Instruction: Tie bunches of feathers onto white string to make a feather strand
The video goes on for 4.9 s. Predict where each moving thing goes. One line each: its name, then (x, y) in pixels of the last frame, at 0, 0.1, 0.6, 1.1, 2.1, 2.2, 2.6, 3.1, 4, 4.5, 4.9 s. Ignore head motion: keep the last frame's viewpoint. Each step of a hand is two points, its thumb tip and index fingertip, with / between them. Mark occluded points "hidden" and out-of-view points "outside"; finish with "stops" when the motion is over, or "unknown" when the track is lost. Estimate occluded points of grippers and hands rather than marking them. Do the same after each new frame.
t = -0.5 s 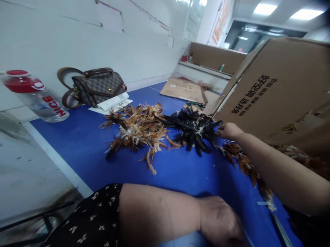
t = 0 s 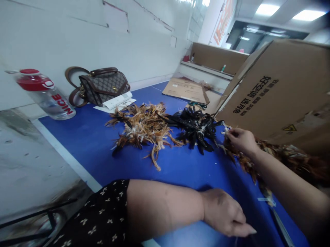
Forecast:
small bunch of brown feathers: (227, 137) (229, 144) (233, 193) (233, 194) (227, 186) (228, 186) (228, 186) (229, 190) (222, 180) (226, 183) (225, 181)
left hand: outside/(229, 224) (256, 222)/(230, 214) (236, 176)/(230, 176) (242, 188)/(231, 181) (233, 183)/(224, 180) (232, 182)/(223, 180) (236, 182)/(225, 181) (240, 195)/(225, 184) (221, 182)/(221, 181) (224, 184)/(223, 183) (223, 183)/(221, 180)
right hand: (223, 132)/(224, 135) (229, 137)/(228, 142) (238, 185)/(231, 181) (246, 189)/(240, 188) (240, 194)/(235, 197) (238, 197)/(234, 200) (235, 198)/(232, 202) (233, 190)/(231, 190) (238, 186)/(234, 185) (232, 187)/(232, 178) (233, 187)/(229, 189)

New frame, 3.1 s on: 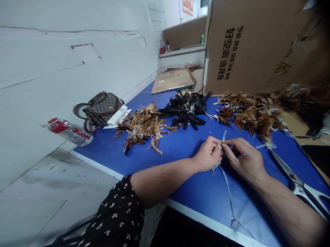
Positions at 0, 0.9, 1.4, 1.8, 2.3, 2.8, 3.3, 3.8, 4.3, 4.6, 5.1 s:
small bunch of brown feathers: (221, 148) (217, 142) (220, 144) (218, 142) (223, 146) (220, 145) (220, 145) (221, 145) (219, 140) (221, 144) (219, 144)
left hand: (229, 147)/(219, 145) (216, 145)/(216, 144) (219, 145)/(218, 145) (218, 144)/(216, 143) (221, 150)/(221, 149) (219, 146)/(219, 146) (219, 145)/(218, 145) (228, 143)/(221, 146) (222, 138)/(218, 142) (227, 143)/(221, 145) (225, 142)/(219, 144)
right hand: (224, 146)/(223, 147) (227, 142)/(226, 142) (225, 145)/(223, 138) (225, 144)/(224, 148) (229, 143)/(227, 146) (224, 145)/(222, 144) (225, 145)/(223, 145) (236, 137)/(238, 138) (224, 141)/(227, 138) (222, 143)/(222, 143) (222, 142)/(223, 144)

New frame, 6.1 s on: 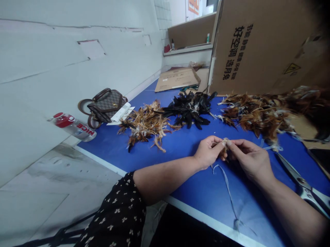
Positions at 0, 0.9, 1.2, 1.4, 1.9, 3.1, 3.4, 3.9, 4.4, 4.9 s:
small bunch of brown feathers: (224, 149) (209, 131) (221, 139) (224, 141) (228, 149) (218, 138) (220, 140) (228, 144) (229, 145) (228, 148)
left hand: (231, 140)/(224, 144) (210, 127)/(209, 131) (225, 136)/(218, 139) (229, 140)/(221, 143) (236, 149)/(230, 152) (223, 133)/(220, 138) (226, 136)/(222, 142) (235, 145)/(227, 140) (233, 145)/(225, 143) (231, 152)/(227, 153)
right hand: (227, 143)/(227, 144) (228, 141)/(228, 147) (232, 142)/(231, 142) (235, 141)/(229, 135) (232, 146)/(231, 149) (254, 142)/(252, 141) (248, 140)/(250, 142) (232, 143)/(231, 145) (230, 147)/(229, 149) (234, 150)/(233, 154)

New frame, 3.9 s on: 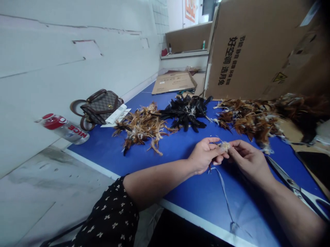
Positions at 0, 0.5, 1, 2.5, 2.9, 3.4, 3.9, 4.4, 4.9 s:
small bunch of brown feathers: (224, 148) (225, 148) (224, 151) (222, 152) (222, 155) (221, 154) (226, 160) (222, 163) (220, 160)
left hand: (231, 149)/(223, 143) (229, 148)/(220, 146) (227, 155)/(222, 156) (228, 149)/(221, 149) (228, 149)/(222, 149) (227, 148)/(222, 150) (230, 152)/(223, 152) (231, 156)/(221, 151) (231, 155)/(223, 153)
right hand: (227, 146)/(226, 149) (226, 150)/(225, 152) (229, 153)/(228, 157) (225, 150)/(225, 152) (226, 150)/(226, 152) (225, 148)/(225, 153) (225, 153)/(223, 155) (234, 150)/(234, 155) (229, 151)/(224, 148)

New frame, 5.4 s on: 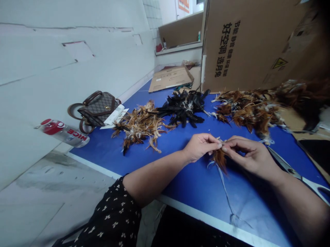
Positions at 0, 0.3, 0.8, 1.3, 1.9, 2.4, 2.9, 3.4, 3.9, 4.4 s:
small bunch of brown feathers: (220, 154) (220, 156) (220, 149) (221, 147) (220, 149) (218, 143) (219, 145) (216, 146) (218, 145) (216, 148)
left hand: (226, 146)/(219, 145) (228, 150)/(220, 147) (224, 147)/(219, 148) (223, 147)/(221, 149) (224, 147)/(220, 150) (218, 140)/(212, 142) (222, 143)/(216, 144) (221, 139)/(211, 142) (221, 139)/(209, 141) (219, 141)/(218, 136)
right hand: (224, 149)/(224, 152) (226, 144)/(220, 140) (226, 144)/(224, 142) (223, 146)/(219, 144) (223, 144)/(223, 146) (225, 144)/(225, 143) (223, 142)/(224, 149) (226, 148)/(226, 153) (225, 148)/(226, 153) (224, 146)/(224, 151)

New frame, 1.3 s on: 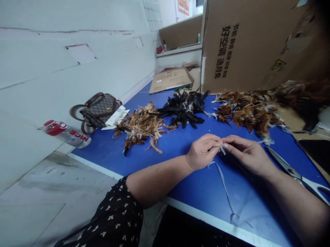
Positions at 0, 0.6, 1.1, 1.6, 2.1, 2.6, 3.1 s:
left hand: (223, 147)/(221, 149) (224, 148)/(220, 150) (218, 140)/(212, 142) (222, 143)/(216, 145) (221, 139)/(212, 142) (220, 139)/(210, 142) (219, 141)/(218, 136)
right hand: (222, 146)/(219, 144) (223, 144)/(223, 146) (225, 144)/(225, 143) (223, 143)/(224, 149) (226, 148)/(226, 153) (225, 148)/(226, 153) (224, 146)/(224, 152)

